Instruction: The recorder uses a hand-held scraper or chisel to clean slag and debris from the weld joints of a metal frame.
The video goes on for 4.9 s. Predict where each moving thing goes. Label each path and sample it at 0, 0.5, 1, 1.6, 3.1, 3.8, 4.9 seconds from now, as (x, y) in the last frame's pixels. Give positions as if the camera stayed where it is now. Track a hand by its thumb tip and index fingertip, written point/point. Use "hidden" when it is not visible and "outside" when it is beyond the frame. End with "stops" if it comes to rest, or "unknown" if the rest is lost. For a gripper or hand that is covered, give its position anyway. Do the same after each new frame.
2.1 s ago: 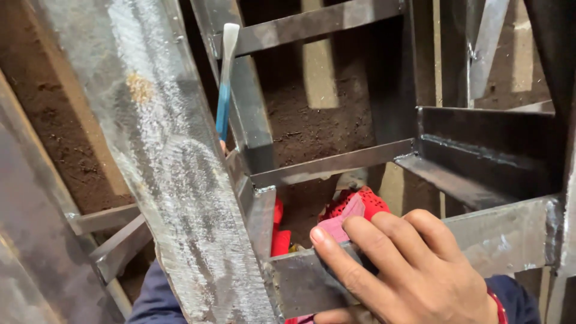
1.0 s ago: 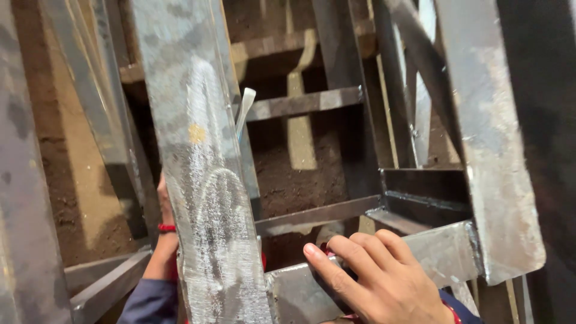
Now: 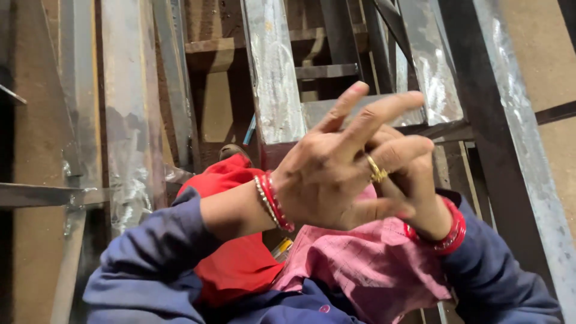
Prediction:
left hand: (406, 206)/(414, 142) (391, 152)/(384, 123) (398, 205)/(403, 177) (384, 238)/(406, 186) (343, 213)/(333, 204) (345, 208)/(341, 199) (339, 208)/(330, 200)
right hand: (365, 163)/(355, 138) (359, 155)/(357, 129) (361, 194)/(354, 182) (374, 169)/(364, 165) (372, 182)/(375, 173) (385, 186)/(376, 168) (376, 180)/(378, 167)

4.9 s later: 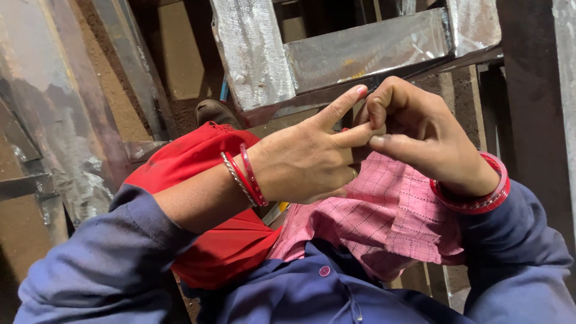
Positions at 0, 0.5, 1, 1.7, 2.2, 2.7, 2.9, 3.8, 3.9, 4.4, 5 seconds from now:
left hand: (332, 178)/(321, 169) (333, 176)/(322, 166) (336, 195)/(328, 168) (346, 232)/(355, 198) (364, 234)/(396, 150) (361, 245)/(402, 143) (339, 194)/(378, 91) (312, 151)/(379, 61) (338, 183)/(385, 79) (281, 102)/(379, 36) (329, 211)/(336, 177)
right hand: (375, 143)/(377, 126) (378, 141)/(375, 123) (371, 136)/(370, 124) (344, 148)/(326, 124) (349, 125)/(351, 115) (349, 150)/(343, 137) (338, 130)/(345, 109) (351, 140)/(357, 128) (348, 146)/(340, 140) (322, 136)/(345, 109) (390, 120)/(364, 113)

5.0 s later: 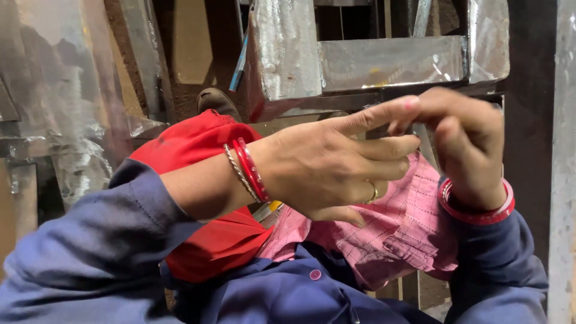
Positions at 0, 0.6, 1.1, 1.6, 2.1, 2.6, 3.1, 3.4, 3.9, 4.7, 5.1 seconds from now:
blue-handled metal chisel: (240, 65) (240, 65) (240, 65) (240, 65) (240, 65) (240, 65) (265, 25) (276, 9) outside outside outside
left hand: (353, 211)/(365, 177) (347, 168)/(334, 164) (355, 188)/(349, 180) (342, 210)/(336, 181) (212, 104)/(212, 83) (236, 113)/(229, 105) (242, 83)/(238, 79) (236, 85)/(233, 81) (248, 63)/(239, 55) (300, 34)/(284, 25) (282, 50)/(276, 48)
right hand: (443, 126)/(405, 117) (416, 152)/(389, 148) (380, 158)/(377, 154) (349, 164)/(354, 167) (371, 65)/(385, 38) (397, 73)/(402, 52) (373, 47)/(380, 27) (362, 57)/(366, 44) (363, 81)/(368, 60) (365, 93)/(369, 72) (362, 94)/(364, 75)

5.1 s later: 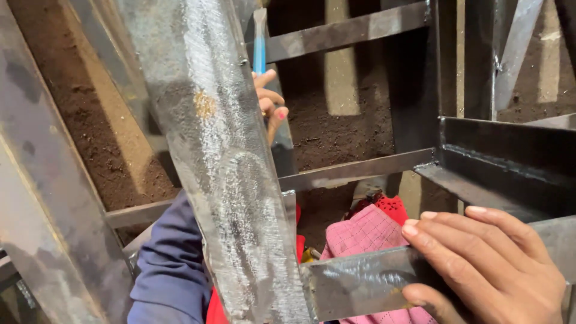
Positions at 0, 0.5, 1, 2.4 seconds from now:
blue-handled metal chisel: (259, 59) (249, 64) (268, 34) hidden
left hand: (280, 110)/(270, 112) (274, 102)/(270, 88) (309, 75)/(292, 79) (297, 18)/(290, 27)

